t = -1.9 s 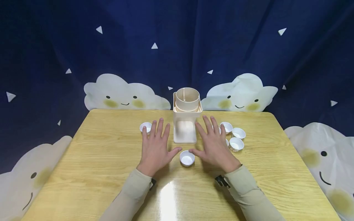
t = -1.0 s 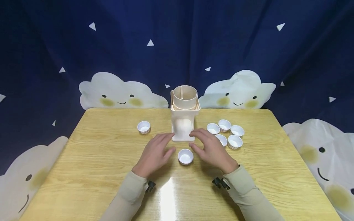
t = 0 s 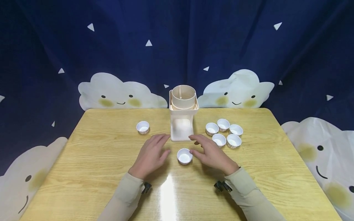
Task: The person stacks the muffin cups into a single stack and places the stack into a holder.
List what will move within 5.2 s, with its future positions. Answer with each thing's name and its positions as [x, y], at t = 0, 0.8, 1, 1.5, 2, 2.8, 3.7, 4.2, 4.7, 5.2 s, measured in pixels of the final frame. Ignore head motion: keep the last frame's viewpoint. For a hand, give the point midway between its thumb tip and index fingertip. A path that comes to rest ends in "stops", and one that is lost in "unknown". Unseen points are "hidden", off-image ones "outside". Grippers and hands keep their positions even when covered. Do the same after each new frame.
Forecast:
left hand: [171, 142] [169, 143] [169, 144] [169, 142] [170, 143] [165, 142] [158, 136] [152, 134] [150, 132] [144, 131]
right hand: [191, 144] [190, 148] [190, 151] [189, 154] [188, 156] [187, 153] stops

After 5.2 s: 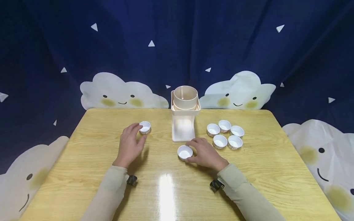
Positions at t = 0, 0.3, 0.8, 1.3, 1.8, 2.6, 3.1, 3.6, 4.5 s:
left hand: [146, 131] [144, 130] [143, 128] [144, 124] [145, 126] [146, 127] [147, 128] [148, 128] [153, 129]

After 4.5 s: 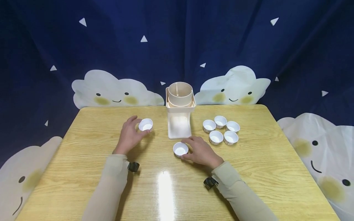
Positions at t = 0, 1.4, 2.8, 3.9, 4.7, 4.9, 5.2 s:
white paper muffin cup: [146, 125] [169, 137] [180, 145] [180, 148] stops
left hand: [148, 127] [170, 139] [180, 145] stops

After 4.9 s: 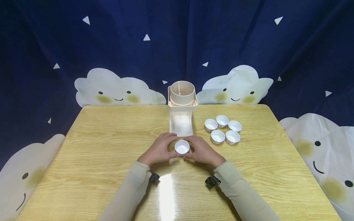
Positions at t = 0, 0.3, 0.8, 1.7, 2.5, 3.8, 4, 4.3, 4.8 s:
left hand: [182, 147] [181, 146] [178, 143] [172, 142] [179, 145] [182, 147] [183, 147] stops
right hand: [185, 148] [186, 148] [190, 145] [197, 142] [197, 147] stops

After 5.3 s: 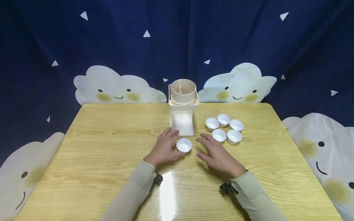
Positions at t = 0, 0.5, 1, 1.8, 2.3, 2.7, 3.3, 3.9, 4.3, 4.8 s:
right hand: [198, 146] [198, 146] [205, 143] [223, 135] [237, 135] [239, 137] [237, 136] [236, 137] [237, 138] [239, 136]

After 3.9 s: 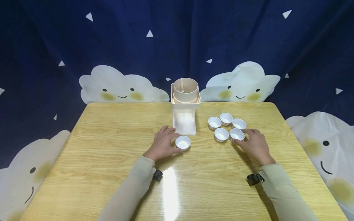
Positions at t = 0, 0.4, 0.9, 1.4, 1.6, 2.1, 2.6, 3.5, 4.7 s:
white paper muffin cup: [237, 136] [237, 135] [239, 133] [230, 131] [226, 130] [217, 131] [206, 134] [186, 138] [182, 142]
right hand: [238, 136] [239, 136] [242, 135] [233, 132] [229, 131] [221, 132] [210, 135] [189, 138] [187, 140]

